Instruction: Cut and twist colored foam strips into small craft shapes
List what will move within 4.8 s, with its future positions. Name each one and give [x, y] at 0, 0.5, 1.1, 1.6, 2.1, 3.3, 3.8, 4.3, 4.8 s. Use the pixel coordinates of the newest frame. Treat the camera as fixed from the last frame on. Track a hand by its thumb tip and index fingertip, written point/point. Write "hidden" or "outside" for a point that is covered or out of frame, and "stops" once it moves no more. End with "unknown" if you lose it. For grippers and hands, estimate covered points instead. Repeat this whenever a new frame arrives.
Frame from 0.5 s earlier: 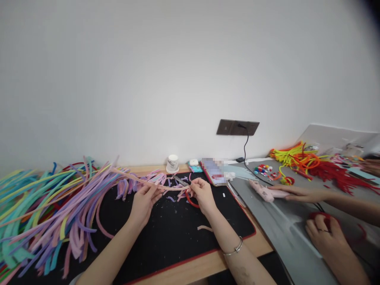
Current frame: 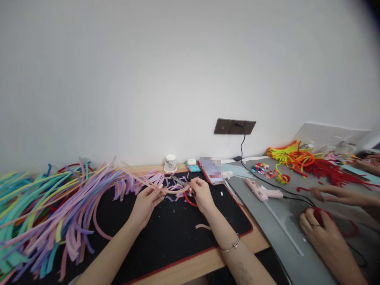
bunch of peach pipe cleaners: [153, 187] [150, 187] [152, 192] [158, 189] [167, 195] [175, 208] stops
left hand: [163, 186]/[162, 189] [164, 186]/[162, 189] [168, 188]/[168, 193] [159, 185]/[165, 187] [170, 188]/[172, 197] [177, 210]/[169, 218] [180, 232]/[164, 237] stops

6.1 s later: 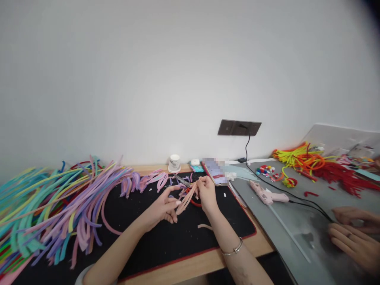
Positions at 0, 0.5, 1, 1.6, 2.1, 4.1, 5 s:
bunch of peach pipe cleaners: [187, 199] [190, 198] [185, 192] [184, 190] [187, 190] hidden [149, 201]
left hand: [181, 202]/[182, 192] [186, 214]/[187, 211] [181, 196]/[176, 210] [175, 191]/[169, 205] [178, 193]/[174, 208] unknown
right hand: [197, 178]/[201, 182] [199, 178]/[203, 181] [199, 177]/[203, 181] [198, 177]/[202, 178] [190, 180]/[184, 185] [102, 206]/[90, 207] [142, 180]/[135, 180]

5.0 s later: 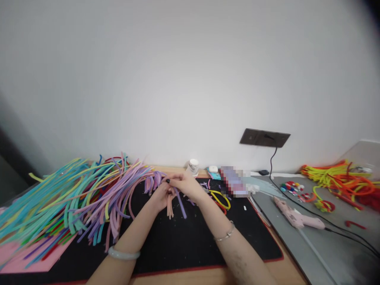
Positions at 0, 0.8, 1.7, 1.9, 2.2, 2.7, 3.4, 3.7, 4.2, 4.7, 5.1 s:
bunch of peach pipe cleaners: [170, 203] [178, 208] [178, 214] [182, 212] [173, 205] [174, 213] [193, 225] [202, 231] [204, 224] hidden hidden
purple pipe cleaner: [178, 196] [192, 192] [199, 192] [200, 194] [189, 189] [188, 189] [199, 209] [206, 213] [208, 204] [206, 196] [206, 189]
left hand: [175, 177]/[179, 176] [190, 184]/[191, 188] [193, 187]/[196, 189] [197, 192]/[200, 191] [182, 179]/[183, 185] [190, 185]/[192, 188] [197, 199]/[195, 211] [203, 221]/[201, 236] [203, 215]/[201, 229] [200, 202]/[198, 214] [196, 199]/[196, 203]
right hand: [169, 182]/[162, 181] [195, 197]/[194, 203] [198, 196]/[198, 201] [196, 199]/[194, 201] [200, 199]/[196, 197] [199, 196]/[196, 199] [218, 184]/[215, 185] [214, 188]/[212, 190] [215, 185]/[214, 185] [217, 182]/[217, 177] [221, 179]/[222, 179]

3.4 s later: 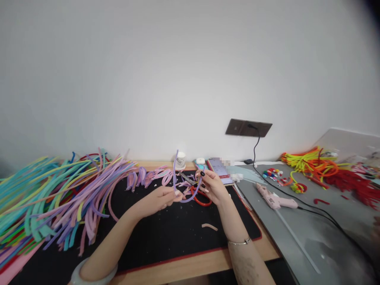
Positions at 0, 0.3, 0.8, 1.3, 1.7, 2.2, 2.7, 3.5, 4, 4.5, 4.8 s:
bunch of peach pipe cleaners: [176, 217] [185, 222] [187, 215] hidden hidden hidden hidden hidden hidden hidden hidden
purple pipe cleaner: [182, 200] [189, 203] [191, 195] [190, 187] [191, 181] [189, 179] stops
left hand: [180, 191]/[179, 203] [186, 212]/[185, 226] [186, 206]/[184, 220] [183, 194]/[182, 205] [179, 191]/[180, 195] [175, 187]/[174, 193] [173, 184]/[168, 193] [171, 185]/[173, 192] [171, 184]/[171, 192] [173, 185]/[173, 192] [171, 181]/[172, 189]
right hand: [201, 174]/[199, 176] [197, 179]/[195, 181] [198, 175]/[198, 176] [201, 172]/[201, 167] [205, 169]/[206, 169] [207, 169]/[208, 173] [209, 167]/[208, 173] [209, 167]/[210, 173] [207, 168]/[208, 173] [190, 179]/[189, 180] [184, 187]/[184, 185]

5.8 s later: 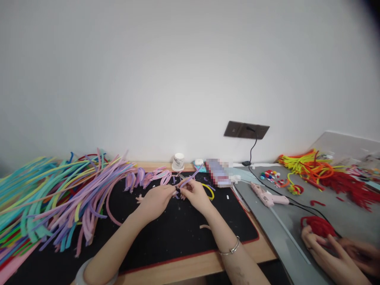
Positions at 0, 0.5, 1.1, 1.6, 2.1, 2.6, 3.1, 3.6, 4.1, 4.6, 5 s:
bunch of peach pipe cleaners: [141, 199] [143, 199] [145, 197] hidden hidden hidden hidden hidden hidden [161, 199] [177, 188]
purple pipe cleaner: [187, 180] [186, 174] [188, 175] [179, 182] [179, 189] [183, 196] [186, 200] [182, 175] [181, 173] [178, 167] [172, 171]
left hand: [171, 192]/[174, 197] [174, 191]/[174, 197] [176, 190]/[176, 195] [170, 184]/[171, 188] [172, 188]/[173, 196] stops
right hand: [180, 190]/[179, 187] [179, 187]/[184, 192] [180, 183]/[184, 190] [185, 191]/[182, 191] [181, 190]/[176, 184] [179, 188]/[174, 188] [177, 190]/[176, 191] [177, 189]/[182, 195] [181, 183]/[184, 190] [196, 172]/[193, 178] [177, 190]/[174, 199]

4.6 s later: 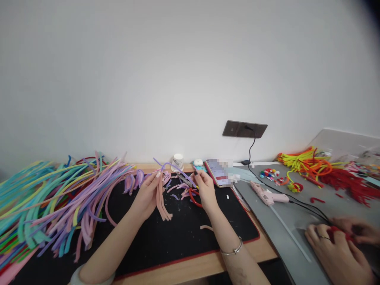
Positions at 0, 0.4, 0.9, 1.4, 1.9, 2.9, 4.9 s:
bunch of peach pipe cleaners: [160, 200] [176, 189] [182, 193] [189, 174] [187, 179] [182, 177] [192, 177]
purple pipe cleaner: [177, 168] [171, 172] [154, 191] [168, 202] [195, 206] [187, 198] [185, 211]
left hand: [163, 174]/[164, 177] [168, 179]/[166, 182] [167, 181]/[165, 188] [176, 186]/[177, 186] [166, 180]/[166, 189] [179, 190]/[180, 193] [182, 193]/[177, 208]
right hand: [195, 172]/[192, 179] [176, 191]/[174, 200] [186, 187]/[178, 189] [180, 182]/[179, 184] [187, 179]/[187, 184] [180, 187]/[182, 185] [185, 183]/[185, 185]

